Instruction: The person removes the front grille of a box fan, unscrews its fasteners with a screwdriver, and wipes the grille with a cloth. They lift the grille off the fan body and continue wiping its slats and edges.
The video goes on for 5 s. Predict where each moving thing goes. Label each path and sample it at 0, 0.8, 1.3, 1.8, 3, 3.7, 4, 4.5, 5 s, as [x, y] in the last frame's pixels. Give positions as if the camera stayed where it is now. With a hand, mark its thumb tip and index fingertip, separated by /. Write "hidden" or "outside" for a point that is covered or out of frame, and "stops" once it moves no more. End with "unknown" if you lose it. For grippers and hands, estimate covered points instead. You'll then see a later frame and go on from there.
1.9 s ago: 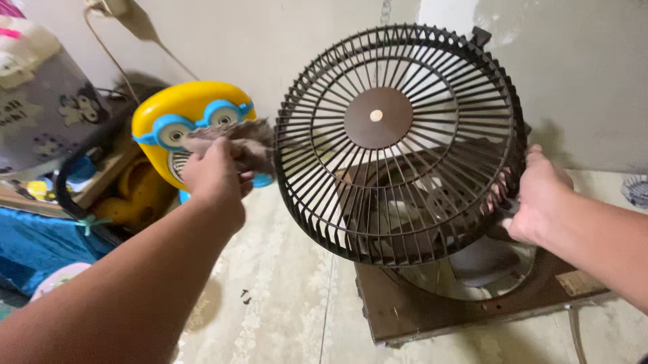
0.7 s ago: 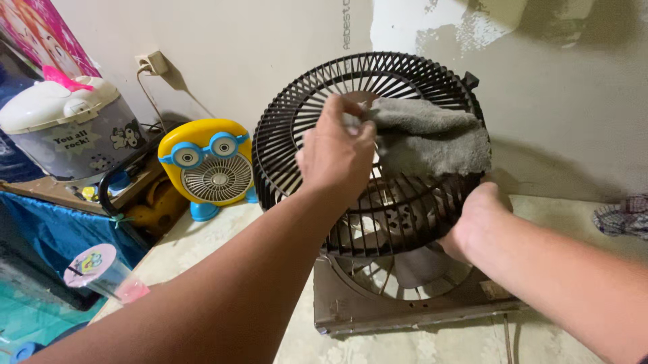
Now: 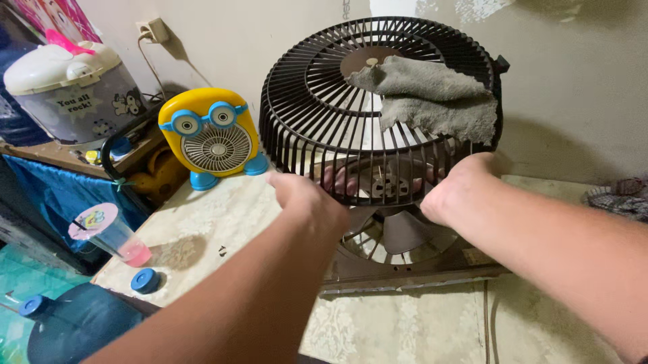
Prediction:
round black fan grille: [380, 111] [339, 91] [357, 130] [374, 152] [404, 123] [377, 142] [377, 138] [352, 123] [331, 136]
gray-brown wiping cloth: [430, 97] [430, 97] [378, 120] [443, 113] [506, 82] [475, 121] [445, 84] [281, 125] [398, 89]
left hand: [300, 171]/[300, 179] [242, 151]/[264, 160] [235, 147]/[268, 157] [236, 146]/[266, 162] [258, 126]/[294, 135] [264, 172]/[275, 182] [267, 153]/[278, 168] [242, 125]/[255, 135] [234, 125]/[249, 132]
right hand: [487, 162]/[450, 164] [460, 77]/[489, 65] [397, 125]/[361, 116] [437, 117]/[435, 91] [509, 90]/[540, 114] [479, 122]/[484, 123] [454, 98]/[460, 69] [261, 170]/[268, 136] [366, 105]/[383, 93]

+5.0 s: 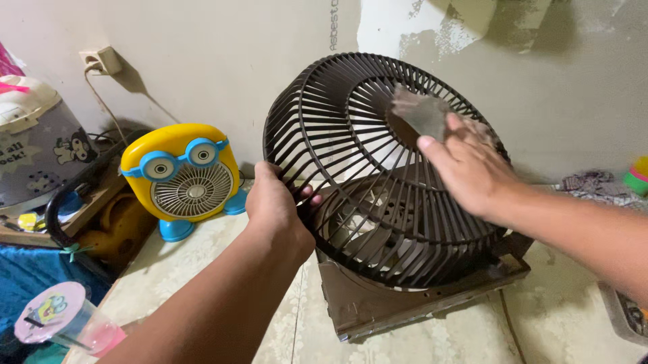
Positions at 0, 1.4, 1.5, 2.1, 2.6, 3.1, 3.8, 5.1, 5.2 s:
round black fan grille: [385, 170] [419, 177] [426, 176] [438, 183] [461, 179] [451, 188] [445, 167] [413, 210] [413, 216]
gray-brown wiping cloth: [433, 119] [414, 133] [396, 144] [446, 149] [462, 138] [460, 138] [397, 164] [376, 170] [374, 176]
left hand: [273, 167]/[291, 173] [307, 172]/[325, 181] [314, 169]/[330, 179] [319, 179]/[331, 193] [336, 159]/[356, 172] [332, 174]/[345, 184] [325, 167]/[355, 159] [335, 162]/[388, 160] [335, 166]/[390, 160]
right hand: [424, 138]/[423, 123] [409, 163]/[407, 166] [388, 181]/[374, 157] [468, 192]/[439, 149] [439, 180]/[418, 140] [468, 179]/[433, 136] [399, 237]/[363, 189] [394, 230]/[367, 177] [391, 236]/[364, 185]

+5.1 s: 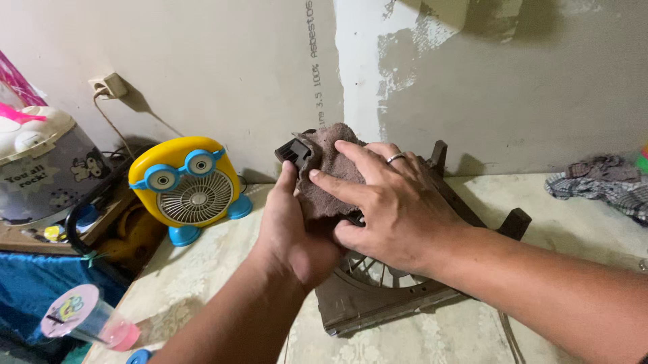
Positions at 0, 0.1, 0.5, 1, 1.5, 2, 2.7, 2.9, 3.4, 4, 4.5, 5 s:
round black fan grille: [370, 207] [368, 214] [380, 239] [386, 235] [366, 223] [345, 233] [359, 212] [341, 192] [325, 212] [322, 197] [331, 208] [366, 205]
gray-brown wiping cloth: [326, 170] [324, 176] [325, 191] [383, 183] [311, 193] [301, 197] [252, 189] [244, 185] [376, 140] [231, 182] [309, 151] [376, 150]
left hand: [290, 164]/[343, 159] [288, 169]/[342, 160] [280, 186]/[332, 169] [269, 199]/[316, 189] [244, 185]/[287, 171] [225, 197]/[276, 186] [237, 186]/[275, 173] [222, 184]/[263, 165] [197, 182]/[234, 177] [208, 179]/[261, 170] [218, 167]/[257, 162] [255, 159]/[296, 154]
right hand: [346, 228]/[318, 178] [343, 234]/[316, 186] [346, 249]/[327, 201] [381, 212]/[375, 174] [278, 260]/[280, 202] [316, 252]/[297, 199] [272, 205]/[261, 142] [245, 267]/[216, 216] [386, 166]/[393, 143] [221, 235]/[221, 218] [326, 176]/[321, 150] [385, 161]/[382, 190]

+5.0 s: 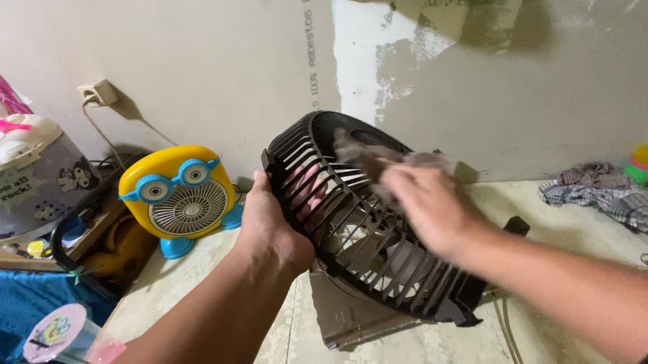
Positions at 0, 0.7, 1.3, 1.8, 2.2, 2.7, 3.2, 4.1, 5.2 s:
round black fan grille: [370, 217] [399, 227] [389, 225] [382, 243] [376, 247] [369, 220] [360, 213] [362, 208] [387, 211]
gray-brown wiping cloth: [380, 162] [357, 185] [359, 186] [347, 193] [410, 202] [320, 167] [402, 149] [399, 149] [423, 158]
left hand: [256, 172]/[297, 166] [302, 166]/[354, 166] [325, 190]/[374, 176] [296, 201]/[335, 192] [275, 204]/[321, 203] [265, 182]/[319, 168] [244, 172]/[300, 167] [244, 175]/[292, 162] [271, 159]/[318, 150]
right hand: [390, 173]/[385, 202] [387, 275]/[346, 196] [377, 255]/[350, 212] [366, 244]/[349, 213] [406, 219]/[411, 207] [309, 221]/[293, 188] [405, 163]/[403, 148] [419, 164]/[411, 149] [432, 168]/[435, 186]

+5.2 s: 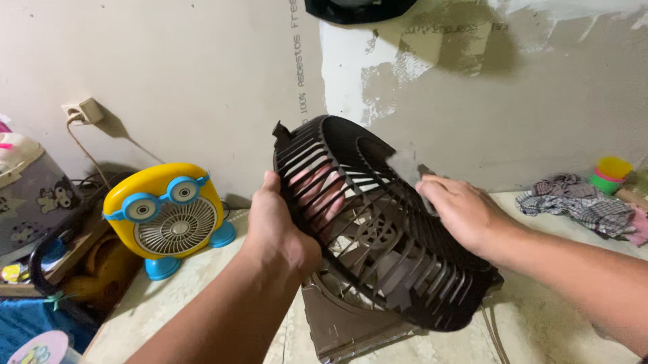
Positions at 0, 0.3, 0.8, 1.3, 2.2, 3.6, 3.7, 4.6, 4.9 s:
round black fan grille: [380, 222] [362, 228] [368, 236] [361, 242] [372, 210] [362, 216] stops
gray-brown wiping cloth: [410, 172] [338, 168] [330, 181] [355, 184] [365, 141] [398, 166] [375, 152] [398, 159] [349, 145]
left hand: [268, 175]/[312, 165] [270, 171]/[319, 162] [289, 181]/[329, 170] [271, 191]/[320, 196] [261, 172]/[314, 168] [254, 171]/[308, 167] [259, 168]/[312, 165] [249, 179]/[302, 172] [259, 171]/[315, 166]
right hand: [419, 181]/[423, 198] [354, 198]/[344, 189] [339, 227]/[318, 196] [363, 206]/[371, 186] [379, 168]/[368, 182] [407, 186]/[412, 205] [386, 174]/[392, 197] [404, 182]/[407, 198] [356, 169]/[350, 165]

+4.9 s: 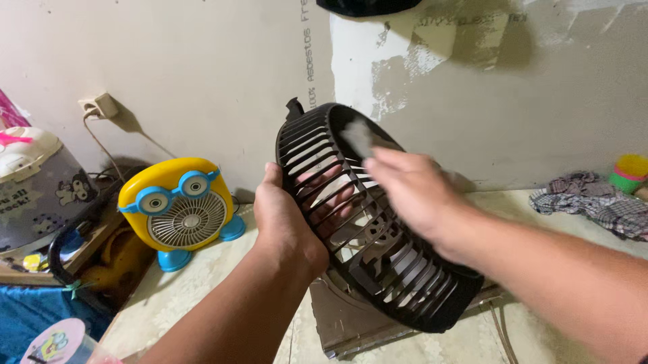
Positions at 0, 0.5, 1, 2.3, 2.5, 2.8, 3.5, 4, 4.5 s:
round black fan grille: [373, 217] [384, 221] [383, 232] [381, 248] [381, 249] [388, 255] [385, 207] [397, 219] [392, 217]
gray-brown wiping cloth: [359, 140] [330, 143] [403, 175] [365, 163] [360, 164] [349, 143] [415, 143] [350, 119] [393, 146]
left hand: [269, 165]/[325, 161] [267, 168]/[312, 163] [265, 170]/[321, 165] [334, 178]/[374, 193] [324, 178]/[350, 193] [307, 160]/[339, 178] [284, 118]/[341, 143] [299, 136]/[351, 155] [273, 144]/[346, 151]
right hand: [367, 165]/[360, 160] [336, 187]/[313, 173] [416, 188]/[413, 180] [380, 179]/[392, 165] [368, 179]/[376, 173] [352, 160]/[335, 156] [414, 161]/[417, 146] [358, 150]/[351, 155] [411, 169]/[406, 181]

